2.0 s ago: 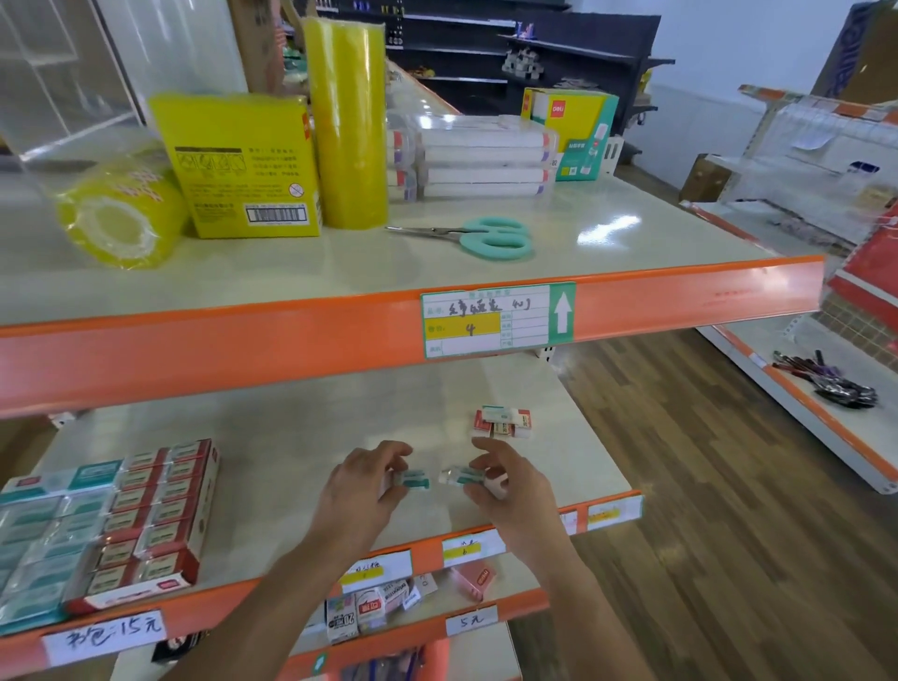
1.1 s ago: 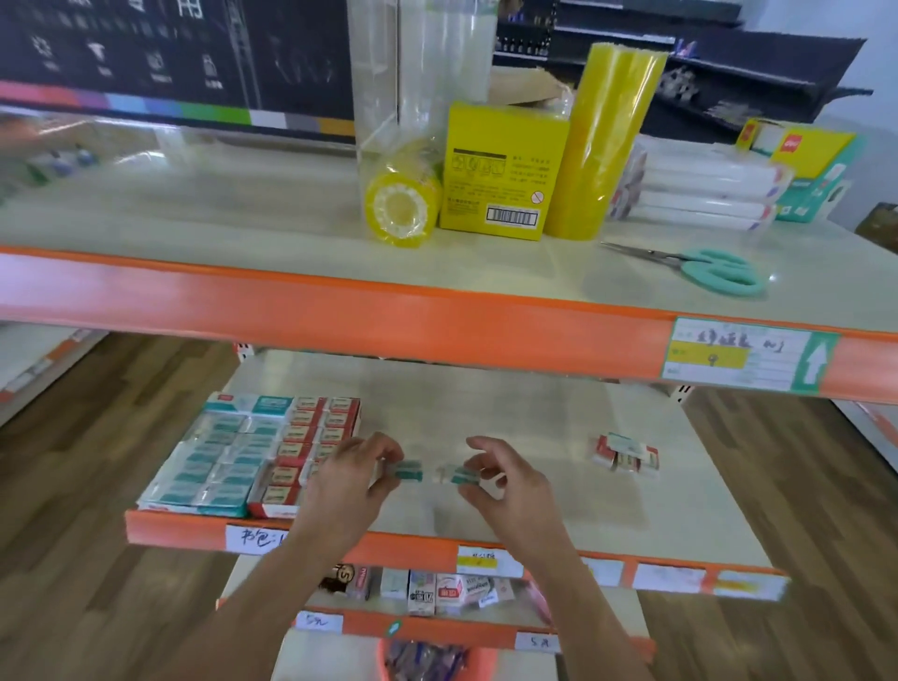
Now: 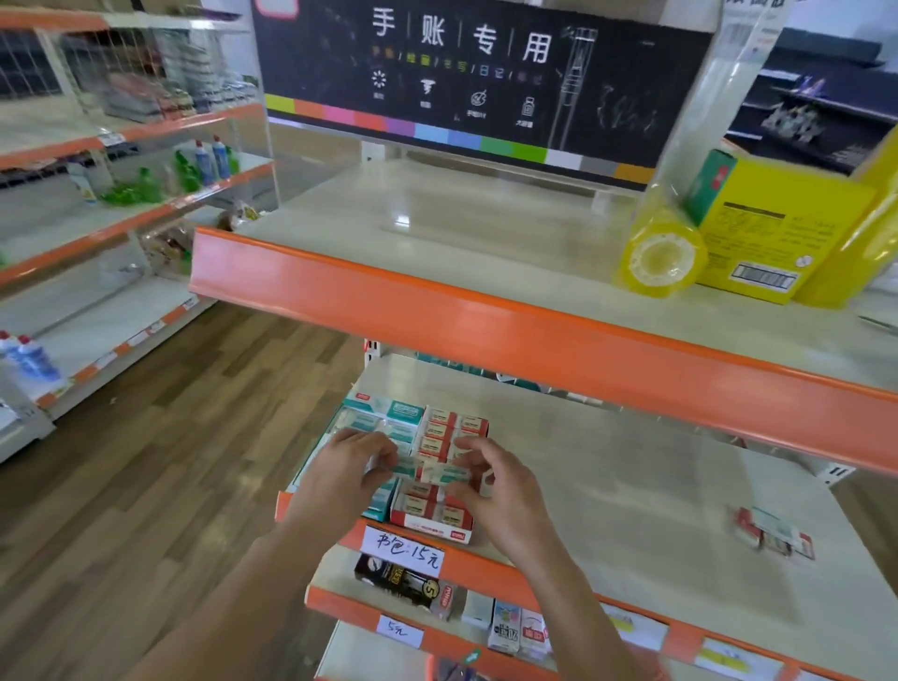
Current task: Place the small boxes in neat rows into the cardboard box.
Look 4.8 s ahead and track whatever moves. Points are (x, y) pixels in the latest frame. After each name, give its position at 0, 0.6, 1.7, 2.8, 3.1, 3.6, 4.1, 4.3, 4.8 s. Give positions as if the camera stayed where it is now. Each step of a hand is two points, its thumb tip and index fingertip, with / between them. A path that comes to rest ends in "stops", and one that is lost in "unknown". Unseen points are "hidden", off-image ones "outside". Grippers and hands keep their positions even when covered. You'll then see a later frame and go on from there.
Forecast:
small teal and white box: (390, 463) (342, 437) (356, 424) hidden hidden hidden hidden hidden hidden
small teal and white box: (446, 475) (402, 449) (385, 432) hidden hidden hidden hidden hidden hidden
left hand: (386, 471)/(390, 466) (344, 443)/(352, 438) (338, 429)/(363, 417) (485, 475)/(498, 460) (547, 492)/(560, 478) (630, 526)/(644, 512) (710, 557)/(727, 543) (744, 577)/(760, 544) (760, 583)/(760, 554)
right hand: (447, 486)/(454, 443) (400, 459)/(406, 428) (386, 441)/(385, 427) (509, 485)/(511, 457) (564, 503)/(567, 474) (653, 537)/(657, 507) (739, 572)/(741, 541) (764, 586)/(769, 550) (777, 587)/(767, 546)

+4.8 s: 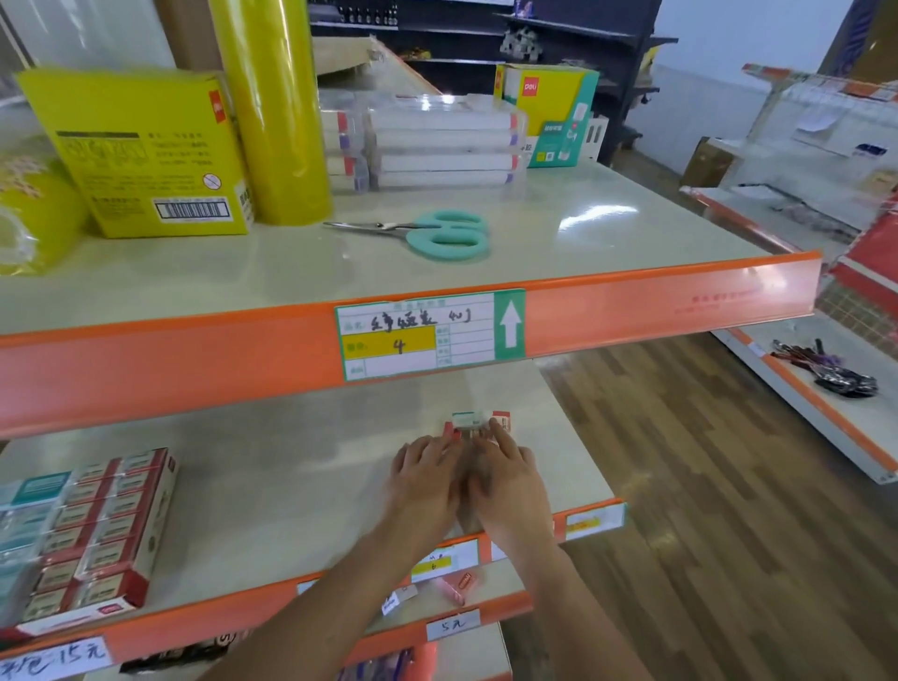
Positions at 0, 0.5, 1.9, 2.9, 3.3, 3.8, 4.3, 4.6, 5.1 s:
small red and white box: (450, 431) (449, 462) (428, 482) (386, 489) (329, 497) (232, 517) (143, 541) (92, 555) (57, 566)
small red and white box: (473, 447) (470, 463) (468, 469) (441, 488) (379, 491) (277, 505) (187, 529) (125, 559) (74, 587)
left hand: (458, 480)/(464, 451) (447, 488)/(456, 458) (428, 501)/(427, 463) (383, 501)/(383, 472) (319, 509)/(320, 479) (214, 535)/(214, 502) (115, 561)/(118, 525) (67, 581)/(70, 551) (29, 585)/(40, 556)
right hand: (479, 473)/(470, 440) (467, 473)/(469, 462) (480, 473)/(467, 449) (436, 498)/(442, 457) (373, 504)/(380, 460) (273, 523)/(275, 471) (179, 549)/(181, 496) (125, 578)/(131, 538) (71, 609)/(80, 577)

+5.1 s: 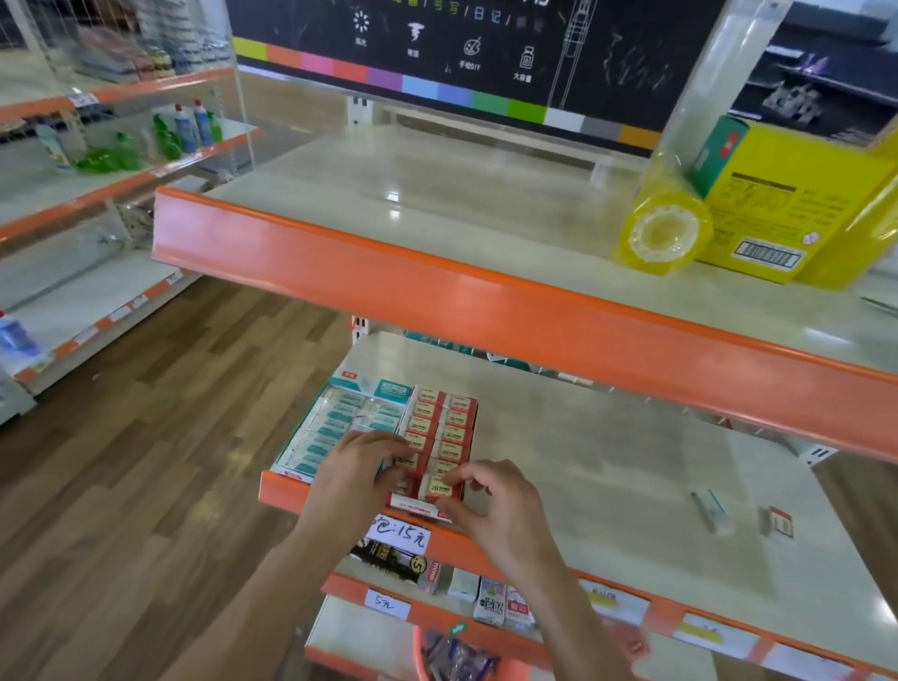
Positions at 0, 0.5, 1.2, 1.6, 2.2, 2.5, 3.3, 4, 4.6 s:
small teal and white box: (713, 510) (713, 510) (713, 510) (713, 510) (713, 510) (713, 510) (713, 510) (698, 532) (697, 545)
small red and white box: (779, 524) (779, 524) (779, 524) (779, 524) (779, 524) (779, 524) (779, 524) (751, 547) (739, 555)
left hand: (403, 467)/(413, 450) (405, 469)/(413, 451) (421, 466)/(429, 452) (486, 481)/(500, 473) (585, 512)/(602, 507) (629, 534)/(647, 529) (724, 582)/(737, 557) (722, 569)/(716, 537) (683, 537)/(699, 529)
right hand: (436, 503)/(444, 482) (438, 501)/(439, 481) (464, 493)/(457, 482) (531, 503)/(522, 489) (625, 532)/(619, 515) (672, 552)/(667, 535) (774, 589)/(770, 570) (760, 577)/(761, 541) (757, 572)/(755, 545)

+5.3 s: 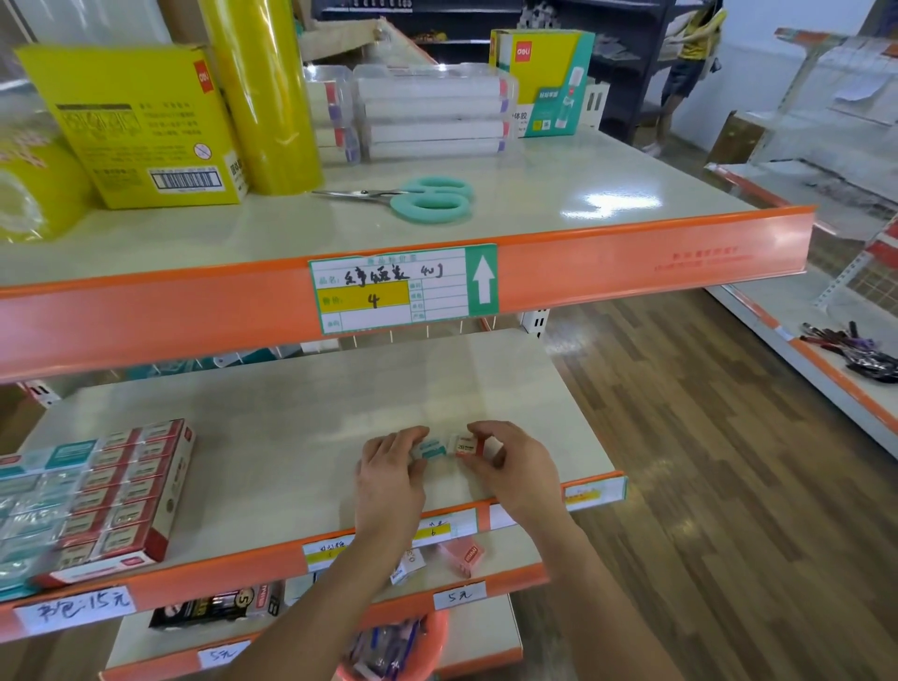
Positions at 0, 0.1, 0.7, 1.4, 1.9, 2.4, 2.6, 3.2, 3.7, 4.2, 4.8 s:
small teal and white box: (428, 449) (422, 452) (336, 466) (182, 506) (69, 536) outside outside (48, 485) (71, 469) hidden hidden
small red and white box: (467, 445) (467, 448) (391, 462) (245, 489) (145, 518) (73, 548) (66, 551) (60, 552) (61, 552) (61, 552) hidden
left hand: (416, 464)/(424, 433) (407, 469)/(415, 438) (314, 481)/(326, 449) (150, 529)/(160, 493) (33, 560)/(39, 526) outside outside outside/(14, 482) (16, 480)/(40, 462) (36, 492)/(62, 462) (23, 498)/(44, 448)
right hand: (463, 452)/(468, 429) (461, 456)/(467, 431) (381, 475)/(388, 445) (237, 506)/(241, 476) (128, 535)/(137, 505) (45, 571)/(52, 551) (38, 570)/(48, 555) (34, 549)/(44, 540) (57, 527)/(55, 515) (73, 521)/(71, 500) (66, 472)/(119, 418)

